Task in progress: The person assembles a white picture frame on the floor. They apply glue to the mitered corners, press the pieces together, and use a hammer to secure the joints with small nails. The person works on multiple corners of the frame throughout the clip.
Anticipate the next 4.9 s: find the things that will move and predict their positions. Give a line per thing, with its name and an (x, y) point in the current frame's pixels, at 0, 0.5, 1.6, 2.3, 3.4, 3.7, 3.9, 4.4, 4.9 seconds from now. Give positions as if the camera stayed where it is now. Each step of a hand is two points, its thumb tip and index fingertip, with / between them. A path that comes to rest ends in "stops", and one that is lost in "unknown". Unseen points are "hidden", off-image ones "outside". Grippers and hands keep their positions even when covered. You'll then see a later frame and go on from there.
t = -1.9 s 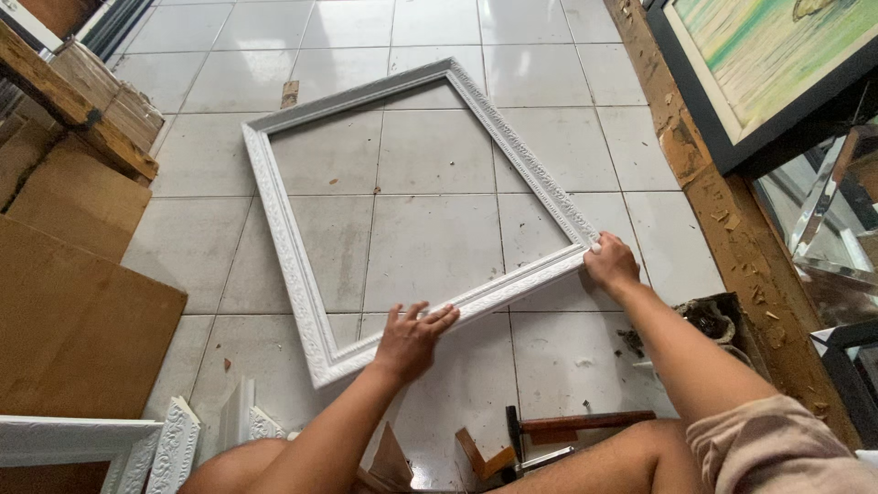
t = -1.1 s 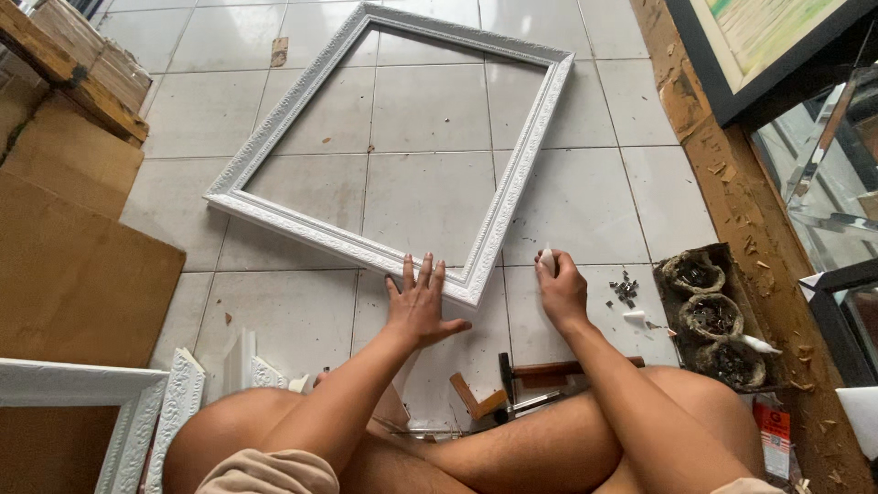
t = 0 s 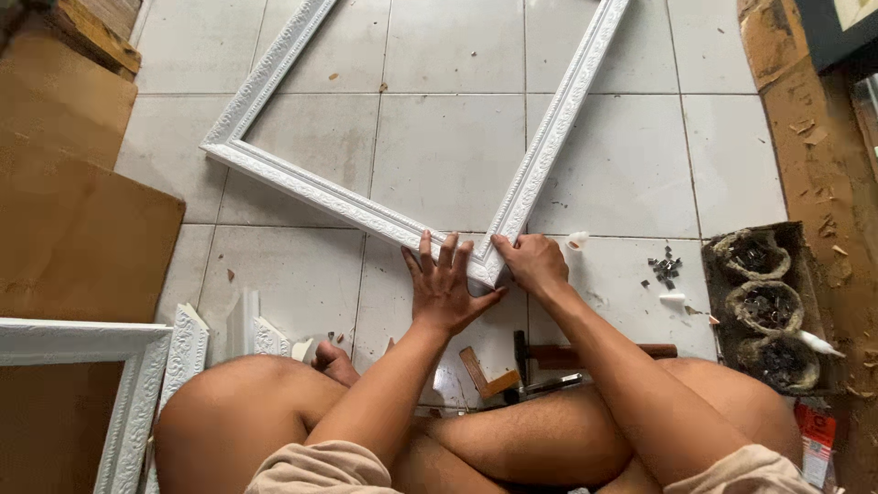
white ornate picture frame: (418, 96) (417, 101) (411, 120) (410, 125) stops
small white glue bottle: (576, 242) (576, 242) (576, 242) (576, 242) (581, 242) (537, 269) (516, 284) (513, 285) (508, 284)
right hand: (491, 235)/(512, 266) (489, 241)/(511, 272) (498, 235)/(504, 269) (497, 239)/(512, 267) (557, 269)/(585, 219) (524, 273)/(530, 280) (513, 295)/(522, 290) (508, 293)/(516, 291) (501, 289)/(520, 298)

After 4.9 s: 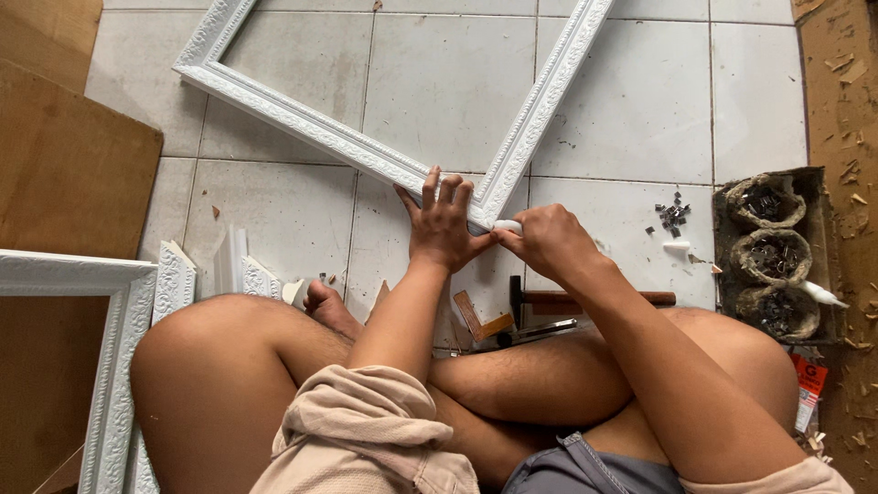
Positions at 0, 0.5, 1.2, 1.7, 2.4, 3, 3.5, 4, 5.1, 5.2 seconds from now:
small white glue bottle: (508, 225) (508, 225) (597, 169) (594, 168) (594, 168) (594, 168) (594, 168) (594, 168) (510, 203) (509, 204)
left hand: (497, 234)/(470, 191) (493, 234)/(471, 191) (501, 229)/(471, 191) (498, 229)/(469, 190) (479, 236)/(471, 195) (476, 235)/(470, 197) (483, 251)/(464, 219) (491, 245)/(463, 219) (493, 245)/(460, 217) (493, 244)/(460, 210)
right hand: (500, 231)/(519, 240) (500, 231)/(518, 240) (584, 181)/(590, 165) (492, 178)/(513, 208) (490, 181)/(496, 212) (492, 183)/(497, 214) (488, 190)/(493, 222) (489, 189)/(495, 223) (505, 211)/(502, 192) (505, 211)/(500, 193)

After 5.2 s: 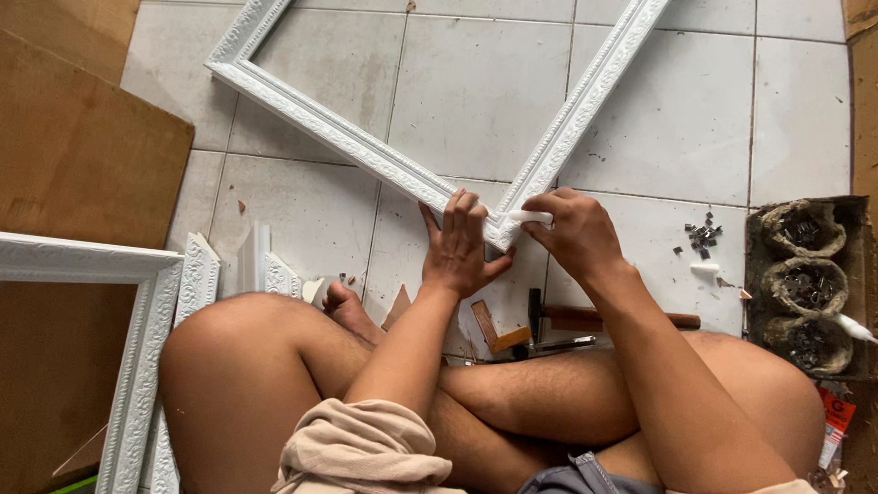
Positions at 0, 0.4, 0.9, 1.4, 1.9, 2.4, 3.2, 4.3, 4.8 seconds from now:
small white glue bottle: (535, 217) (533, 215) (532, 217) (529, 216) (544, 208) (622, 183) (609, 184) stops
left hand: (516, 256)/(485, 220) (518, 253)/(485, 218) (517, 252)/(484, 218) (519, 253)/(485, 219) (517, 253)/(484, 219) (523, 257)/(480, 199) (518, 266)/(489, 209) stops
right hand: (530, 224)/(527, 206) (531, 223)/(526, 207) (529, 224)/(523, 210) (530, 222)/(524, 212) (537, 214)/(535, 203) (606, 195)/(628, 169) (516, 188)/(539, 212) (519, 192)/(540, 216) (522, 196)/(533, 231)

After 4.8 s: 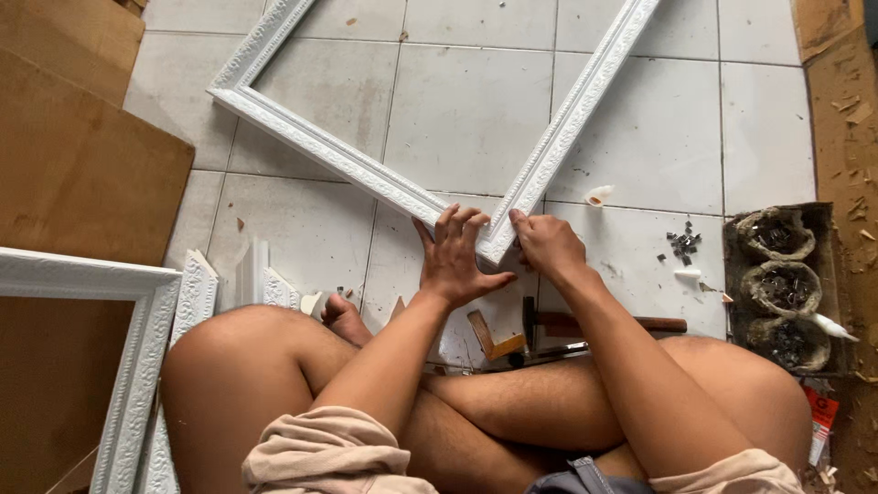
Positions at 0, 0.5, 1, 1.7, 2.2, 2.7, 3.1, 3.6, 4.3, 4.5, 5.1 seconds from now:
white ornate picture frame: (439, 74) (434, 69) (433, 73) (421, 87) (413, 83) (413, 83) (413, 83) (413, 83) (413, 83) (426, 63) (462, 47)
small white glue bottle: (598, 196) (598, 196) (598, 196) (598, 196) (598, 196) (598, 196) (598, 196) (598, 196) (598, 196) (598, 196) (617, 167)
left hand: (507, 279)/(482, 224) (511, 278)/(485, 204) (458, 310)/(472, 224) (451, 291)/(436, 232) outside outside outside (356, 169)/(357, 171) (475, 222)/(465, 204) (504, 236)/(484, 206) (572, 208)/(534, 169)
right hand: (512, 210)/(523, 243) (514, 202)/(507, 238) (498, 267)/(491, 272) (508, 284)/(499, 267) (529, 254)/(521, 262) (534, 240)/(525, 251) (532, 235)/(523, 246) (458, 253)/(463, 225) (529, 228)/(526, 232) (526, 229)/(532, 220) (592, 154)/(596, 152)

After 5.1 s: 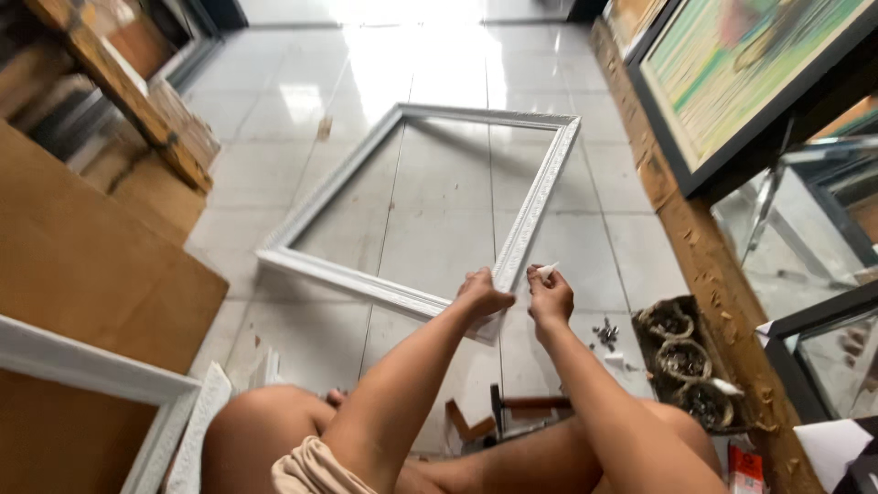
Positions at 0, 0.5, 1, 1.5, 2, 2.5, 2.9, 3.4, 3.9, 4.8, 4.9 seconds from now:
white ornate picture frame: (432, 206) (465, 48) (422, 83) (389, 163) (407, 207) (417, 204) (417, 202) (411, 212) stops
small white glue bottle: (545, 273) (608, 13) outside (457, 225) (475, 319) (474, 316) (483, 310) (482, 331) (522, 315) stops
left hand: (517, 301)/(489, 279) (567, 27)/(530, 51) outside (403, 205)/(375, 209) (424, 318)/(403, 311) (430, 334)/(412, 320) (469, 358)/(442, 302) (466, 352)/(441, 306) (448, 348)/(447, 311) (452, 342)/(447, 313) (452, 341)/(447, 313)
right hand: (527, 267)/(531, 266) (582, 14)/(581, 19) outside (443, 225)/(445, 221) (462, 321)/(461, 316) (464, 318)/(463, 316) (474, 311)/(471, 310) (472, 336)/(481, 332) (517, 321)/(521, 311) (460, 321)/(468, 347) (460, 321)/(467, 346)

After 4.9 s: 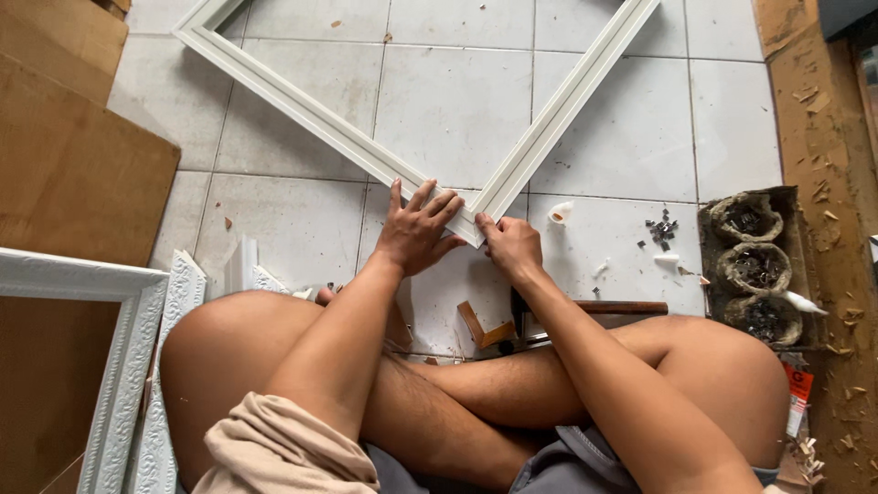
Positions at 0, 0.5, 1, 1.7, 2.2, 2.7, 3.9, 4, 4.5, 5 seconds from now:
small white glue bottle: (560, 213) (560, 213) (494, 228) (492, 228) (490, 228) (490, 225) (488, 233) (488, 237) (490, 241) (491, 245)
right hand: (479, 213)/(486, 243) (566, 234)/(608, 206) (488, 234)/(500, 228) (486, 231)/(497, 231) (487, 230)/(499, 232) (487, 229)/(497, 229) (485, 236)/(499, 240) (488, 242)/(501, 244) (488, 246)/(502, 249) (489, 248)/(506, 254)

